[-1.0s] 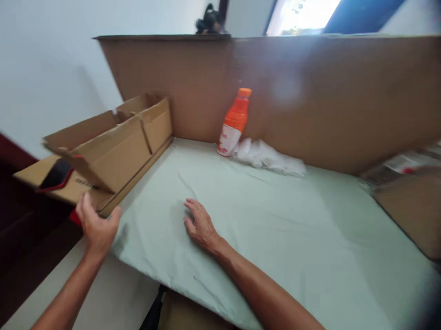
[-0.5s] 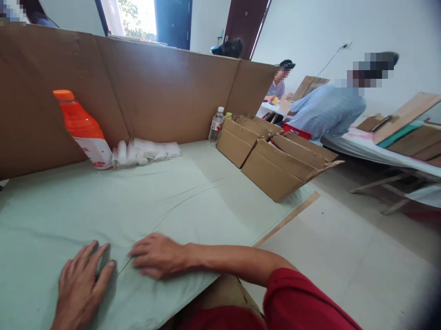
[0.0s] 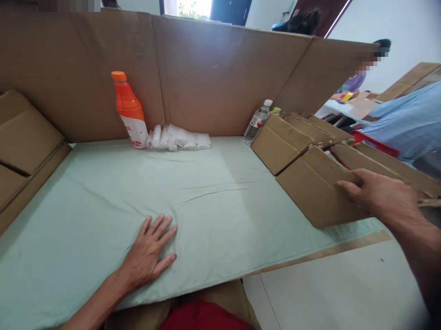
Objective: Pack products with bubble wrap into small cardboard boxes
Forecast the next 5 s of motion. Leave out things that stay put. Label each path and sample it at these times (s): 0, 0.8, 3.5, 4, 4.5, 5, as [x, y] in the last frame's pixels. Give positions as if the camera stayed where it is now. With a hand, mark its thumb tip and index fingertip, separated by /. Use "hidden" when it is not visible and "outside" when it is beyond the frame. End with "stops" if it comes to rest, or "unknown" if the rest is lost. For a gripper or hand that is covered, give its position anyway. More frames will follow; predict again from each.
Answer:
small cardboard box with snack pouches: [331, 186] [199, 215] hidden [154, 189] [151, 175] [151, 175]
bubble wrap sheet: [202, 141] [202, 141] [202, 141] [224, 134] [243, 182] [244, 185]
left hand: [170, 253]/[177, 230] [152, 262]/[142, 231] unknown
right hand: [334, 179]/[341, 184] [268, 236]/[261, 219] [213, 152]/[208, 146] [232, 132]/[229, 137] [249, 181]/[248, 175] [251, 186]/[246, 178]

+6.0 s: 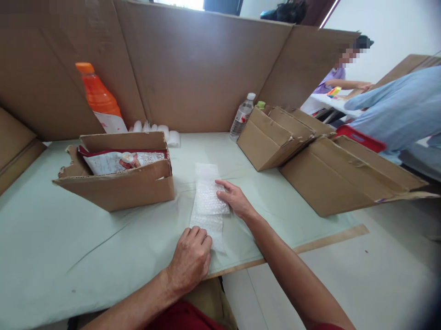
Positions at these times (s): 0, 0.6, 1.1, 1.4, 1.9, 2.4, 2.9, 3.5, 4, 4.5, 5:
bubble wrap sheet: [208, 225] [204, 225] [204, 220] [206, 217] [209, 198] [206, 204] [201, 215] [194, 222] [178, 242] [170, 257] [165, 231]
bubble wrap sheet: [210, 190] [204, 194] [206, 197] [206, 195] [210, 188] [207, 196] [202, 208] [195, 219] [179, 239] [172, 254] [168, 232]
left hand: [199, 249]/[208, 248] [202, 247]/[207, 249] [199, 247]/[206, 250] [199, 245]/[207, 246] [206, 199]/[207, 200] [195, 225]/[202, 218] [194, 228]/[199, 219] [184, 229]/[184, 216] [184, 249]/[184, 237] [179, 273]/[185, 251] [122, 232]/[118, 200]
right hand: [216, 191]/[213, 181] [216, 199]/[211, 191] [220, 202]/[215, 192] [215, 206]/[208, 204] [220, 220]/[214, 211] [216, 224]/[208, 218] [212, 240]/[203, 231] [205, 240]/[197, 230] [190, 252]/[187, 244] [180, 249]/[179, 243] [183, 229]/[185, 223]

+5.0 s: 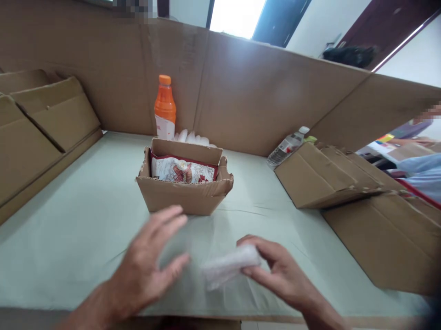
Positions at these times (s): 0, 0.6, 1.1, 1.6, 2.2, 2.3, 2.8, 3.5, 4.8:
small cardboard box with snack pouches: [184, 179] [187, 181] [184, 180] [183, 175] [193, 187] [164, 181] [97, 132] [96, 124] [95, 126]
bubble wrap sheet: [231, 266] [201, 158] [179, 180] [180, 182] [180, 182] [180, 182] hidden hidden hidden
bubble wrap sheet: [231, 266] [201, 158] [179, 180] [180, 182] [180, 182] [180, 182] hidden hidden hidden
left hand: [180, 249]/[189, 217] [152, 212]/[164, 209] [154, 210]/[166, 208] [139, 210]/[126, 181] [163, 232]/[153, 200] [139, 230]/[126, 201] [99, 162]/[86, 149] [104, 157]/[96, 149] [180, 217]/[182, 206]
right hand: [240, 265]/[238, 256] [213, 166]/[217, 161] [198, 182]/[197, 185] [246, 183]/[246, 179] [217, 201]/[219, 196] [192, 190]/[194, 182] [113, 167]/[125, 144] [111, 157]/[121, 146] unknown

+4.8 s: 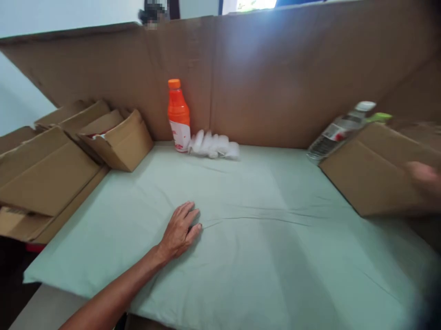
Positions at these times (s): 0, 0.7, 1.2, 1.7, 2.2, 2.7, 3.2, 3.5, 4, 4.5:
small cardboard box with white carton: hidden hidden [287, 198] [287, 198] [287, 198] [287, 198] [256, 203] [244, 201] [192, 196] [198, 203]
left hand: [198, 224]/[200, 212] [177, 210]/[180, 196] [133, 173]/[121, 162] [134, 174]/[124, 161] [132, 175]/[126, 165] [139, 180]/[140, 176] [210, 238]/[207, 209] [214, 223]/[206, 201] [163, 209]/[159, 197] [164, 210]/[159, 200]

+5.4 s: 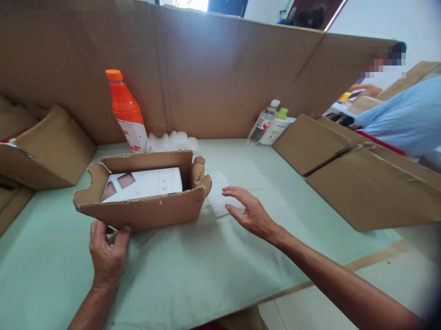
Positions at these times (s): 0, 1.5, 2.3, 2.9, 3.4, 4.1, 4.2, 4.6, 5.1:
small cardboard box with white carton: [143, 192] [149, 183] stops
bubble wrap sheet: [219, 193] [220, 205] [220, 253] [214, 275] [207, 287] [202, 286] [202, 284] [204, 149] [192, 157]
left hand: [126, 223]/[118, 224] [194, 276]/[200, 255] [217, 281]/[214, 252] [201, 280]/[198, 259] [205, 294]/[182, 251] [189, 278]/[177, 247] [186, 275]/[178, 245] [139, 225]/[141, 212] [154, 233]/[161, 223]
right hand: [228, 204]/[221, 194] [235, 230]/[225, 225] [235, 286]/[223, 276] [225, 302]/[217, 281] [216, 298]/[208, 284] [213, 296]/[204, 264] [212, 287]/[204, 268] [210, 153]/[211, 143] [199, 151]/[202, 157]

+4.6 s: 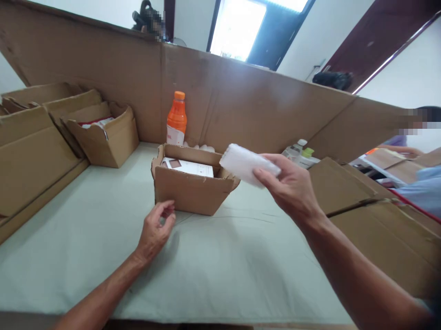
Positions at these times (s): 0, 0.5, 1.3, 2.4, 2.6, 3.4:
small cardboard box with white carton: [193, 181] [193, 181] [193, 181] [163, 195] [102, 192] [56, 173]
bubble wrap sheet: [248, 165] [227, 170] [221, 174] [188, 171] stops
left hand: [172, 213]/[174, 204] [178, 225]/[185, 219] [178, 224]/[185, 220] [144, 251]/[124, 226] [102, 248]/[68, 231] [78, 222]/[40, 211]
right hand: [256, 169]/[254, 162] [236, 166]/[237, 172] [217, 172]/[218, 174] [191, 196]/[190, 183] [145, 191]/[146, 172] [102, 199]/[104, 185]

